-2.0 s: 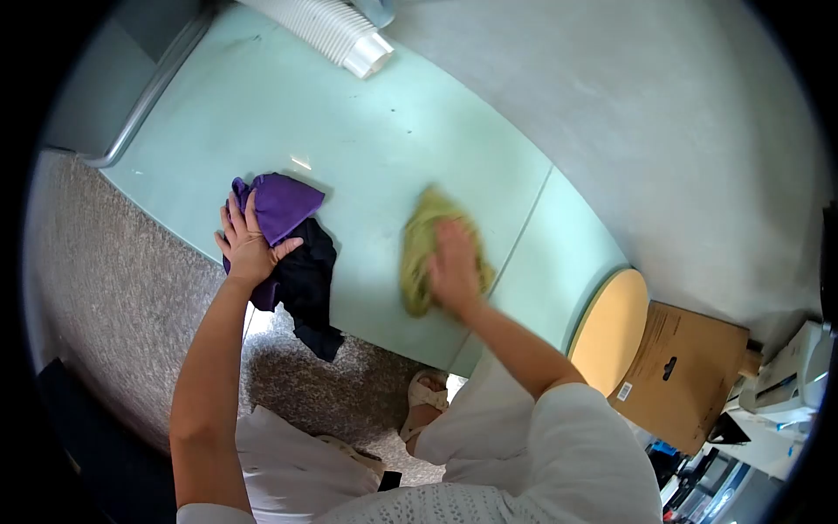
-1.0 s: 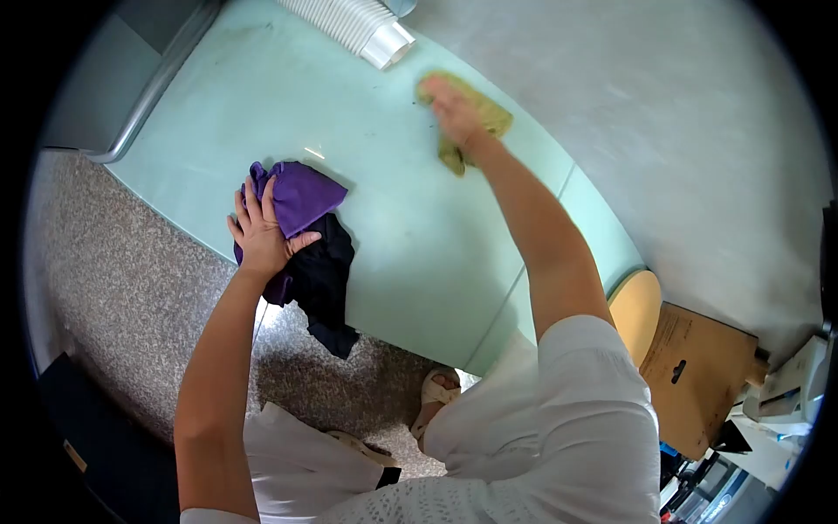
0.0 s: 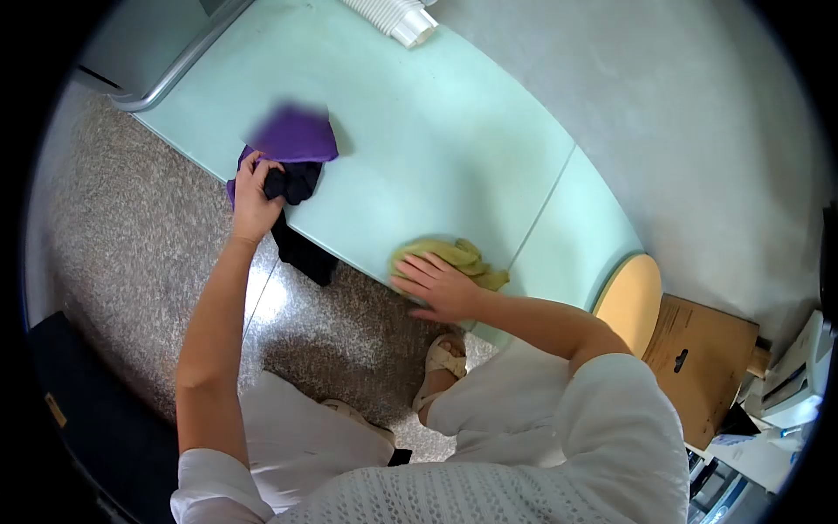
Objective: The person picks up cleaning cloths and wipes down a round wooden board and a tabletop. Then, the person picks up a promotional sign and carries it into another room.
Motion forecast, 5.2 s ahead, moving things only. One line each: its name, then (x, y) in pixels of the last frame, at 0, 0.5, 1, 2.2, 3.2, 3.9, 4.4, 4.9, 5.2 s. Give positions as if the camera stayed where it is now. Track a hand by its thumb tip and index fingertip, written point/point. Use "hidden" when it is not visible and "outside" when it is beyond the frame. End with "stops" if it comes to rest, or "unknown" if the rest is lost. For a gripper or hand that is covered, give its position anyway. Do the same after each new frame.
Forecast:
yellow-green cleaning cloth: (448, 262) (461, 98) (392, 217) (516, 253) (574, 204) (544, 204) (535, 185) (515, 222) (518, 210)
left hand: (275, 193)/(277, 168) (320, 190)/(284, 165) (317, 183)/(286, 159) unknown
right hand: (412, 310)/(393, 273) (429, 86)/(427, 66) (356, 250)/(339, 220) (566, 258)/(562, 249) (557, 203)/(570, 192) (532, 231)/(536, 205) (524, 217)/(529, 192) (515, 236)/(521, 209) (520, 231)/(524, 204)

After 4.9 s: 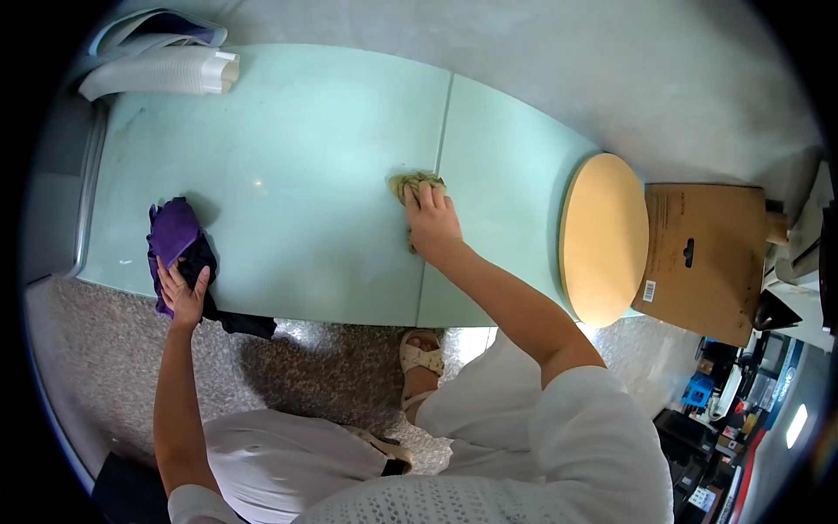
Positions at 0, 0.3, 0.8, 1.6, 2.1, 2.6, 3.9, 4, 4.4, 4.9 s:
yellow-green cleaning cloth: (416, 191) (414, 177) (516, 170) (315, 143) (458, 109) (233, 250) (178, 195) stops
purple cleaning cloth: (172, 236) (172, 235) (173, 235) (174, 236) (171, 231) (145, 213) stops
black cloth: (213, 288) (214, 288) (210, 290) (215, 287) (203, 293) (152, 292) stops
blue and green printed poster: (157, 30) (157, 30) (157, 30) (157, 30) (157, 30) (157, 30) hidden hidden (480, 65) (580, 200)
left hand: (203, 270)/(174, 253) (204, 270)/(176, 256) (200, 271)/(176, 257) (211, 272)/(178, 257) (193, 272)/(171, 251) (140, 260)/(132, 225) (141, 257)/(128, 218) stops
right hand: (417, 209)/(408, 178) (419, 201)/(410, 170) (510, 174)/(518, 151) (333, 160)/(311, 144) (416, 118)/(445, 98) (231, 290)/(214, 264) unknown

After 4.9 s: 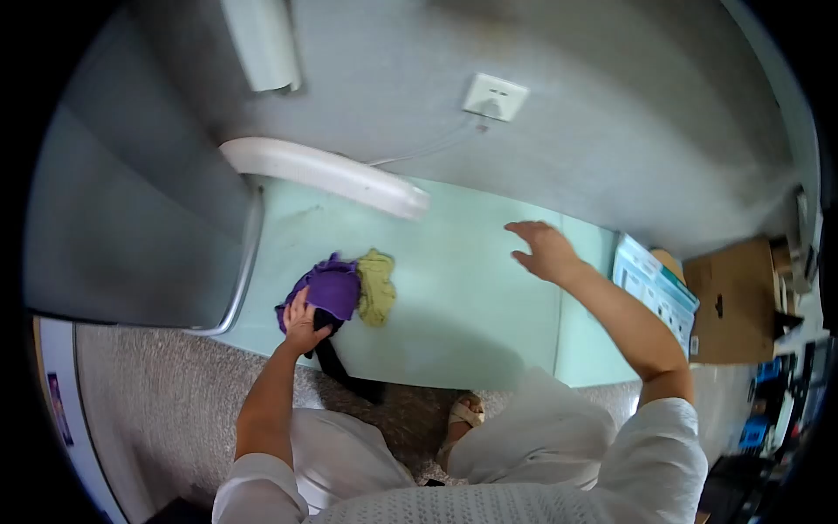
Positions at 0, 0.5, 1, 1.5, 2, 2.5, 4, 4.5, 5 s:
white corrugated hose: (325, 172) (331, 167) (502, 175) (679, 307) (651, 308) (643, 296) stops
left hand: (329, 331)/(316, 295) (329, 331)/(317, 305) (333, 335)/(313, 302) (308, 298)/(308, 289) (312, 189)/(305, 192) (318, 149)/(321, 160) (334, 280)/(340, 270) (290, 284)/(290, 279) (291, 287)/(292, 280)
right hand: (517, 251)/(513, 228) (416, 197)/(419, 193) (651, 261)/(642, 251) (691, 414)/(688, 407) (622, 405)/(620, 411) (595, 425)/(595, 428) (343, 268)/(345, 274) (332, 181)/(330, 168) (334, 157)/(333, 153)

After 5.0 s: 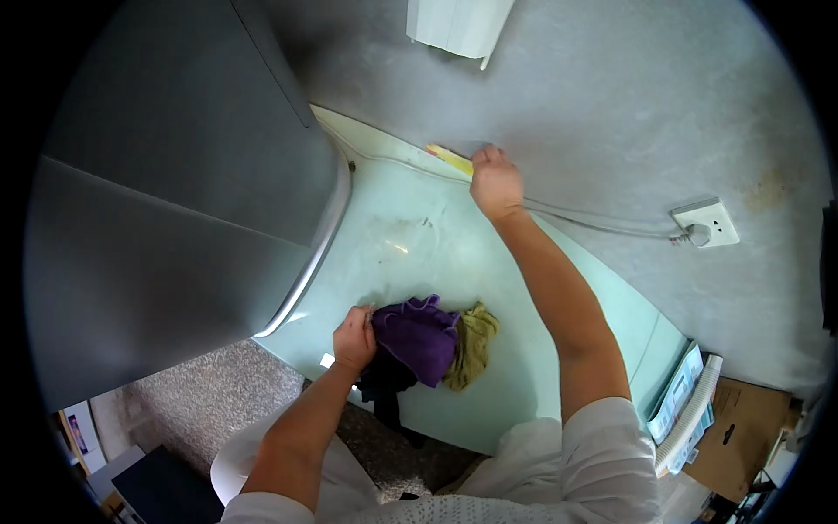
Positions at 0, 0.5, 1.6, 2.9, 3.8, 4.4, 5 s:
yellow-green cleaning cloth: (473, 346) (473, 346) (473, 346) (473, 346) (469, 355) (408, 361) (259, 359)
purple cleaning cloth: (418, 338) (418, 338) (418, 338) (672, 450) (584, 354) (517, 355) (587, 358)
black cloth: (386, 388) (386, 388) (386, 388) (396, 387) (401, 383) (400, 355) (327, 399)
yellow starburst promotional sign: (452, 159) (479, 234) (451, 340) (408, 412) (464, 392) (406, 411) (284, 393)
left hand: (368, 318)/(370, 309) (365, 315)/(368, 304) (422, 351)/(436, 330) (406, 422)/(414, 415) (467, 379)/(470, 369) (404, 393)/(421, 366) (275, 375)/(256, 346)
right hand: (479, 170)/(479, 163) (535, 242)/(536, 235) (520, 352)/(517, 339) (751, 479)/(763, 453) (591, 308)/(604, 287) (507, 317)/(509, 291) (607, 296)/(615, 282)

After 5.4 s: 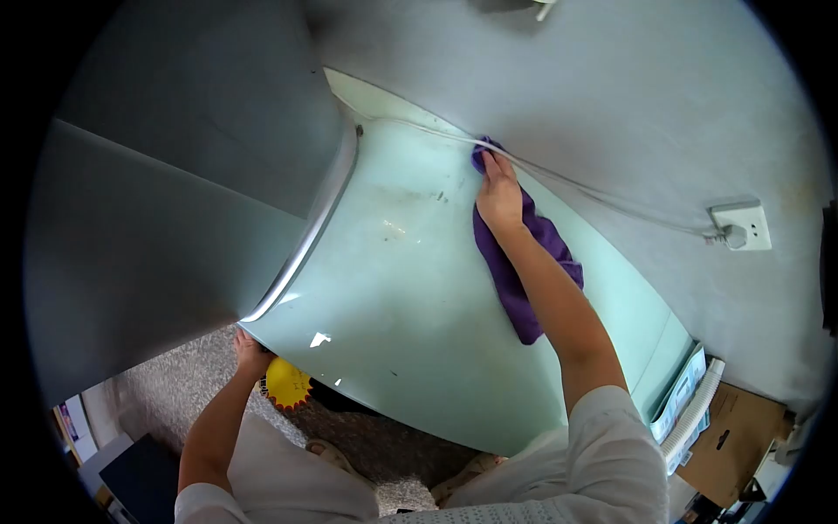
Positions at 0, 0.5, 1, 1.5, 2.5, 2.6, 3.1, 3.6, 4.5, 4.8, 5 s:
purple cleaning cloth: (521, 246) (446, 173) (448, 192) (418, 278) (482, 238) (459, 242) (351, 323) (430, 347) (532, 245) (626, 362) (601, 366)
black cloth: (330, 397) (331, 396) (333, 395) (337, 395) (350, 409) (349, 409) (353, 412) (362, 411) (359, 407) (321, 402) (312, 393)
yellow starburst promotional sign: (287, 381) (284, 380) (285, 380) (287, 380) (315, 393) (315, 392) (317, 393) (315, 393) (306, 388) (269, 406) (262, 406)
left hand: (276, 355)/(254, 316) (281, 352)/(268, 319) (279, 352)/(261, 314) (279, 352)/(253, 318) (280, 374)/(288, 362) (279, 375)/(289, 363) (275, 379)/(291, 367) (277, 376)/(291, 365) (272, 365)/(291, 357) (265, 368)/(278, 372) (252, 366)/(271, 368)
right hand: (490, 175)/(487, 153) (393, 110)/(376, 92) (391, 147)/(361, 136) (342, 306)/(315, 290) (468, 213)/(477, 174) (443, 221)/(444, 186) (306, 327)/(297, 304) (401, 380)/(381, 369) (515, 239)/(503, 213) (628, 355)/(638, 335) (610, 354)/(624, 344)

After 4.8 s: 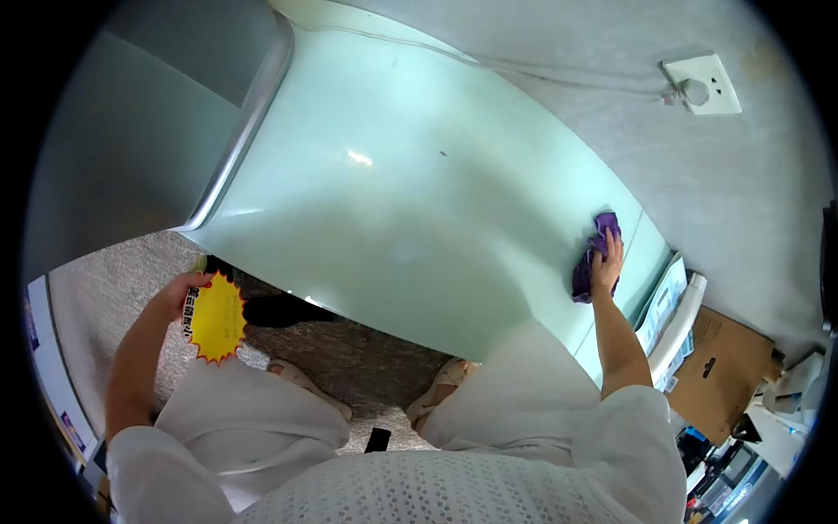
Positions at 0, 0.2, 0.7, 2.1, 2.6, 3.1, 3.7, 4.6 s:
yellow-green cleaning cloth: hidden hidden hidden (118, 328) (122, 363) (136, 401) (151, 441) hidden
purple cleaning cloth: (597, 258) (570, 260) (367, 102) (332, 106) (279, 220) (334, 253) (299, 319) hidden
black cloth: (267, 308) (252, 294) (229, 269) (169, 285) (181, 319) (167, 349) (141, 368) hidden
yellow starburst promotional sign: (215, 317) (203, 313) (193, 303) (155, 337) (165, 366) (173, 398) (169, 423) hidden
left hand: (208, 274)/(222, 281) (191, 267)/(212, 272) (156, 265)/(188, 259) (124, 320)/(145, 298) (125, 356)/(144, 330) (136, 392)/(148, 367) (149, 435)/(148, 409) unknown
right hand: (599, 249)/(608, 227) (578, 245)/(592, 236) (338, 101)/(343, 71) (306, 99)/(297, 75) (256, 232)/(243, 239) (321, 270)/(294, 267) (291, 282)/(276, 288) unknown

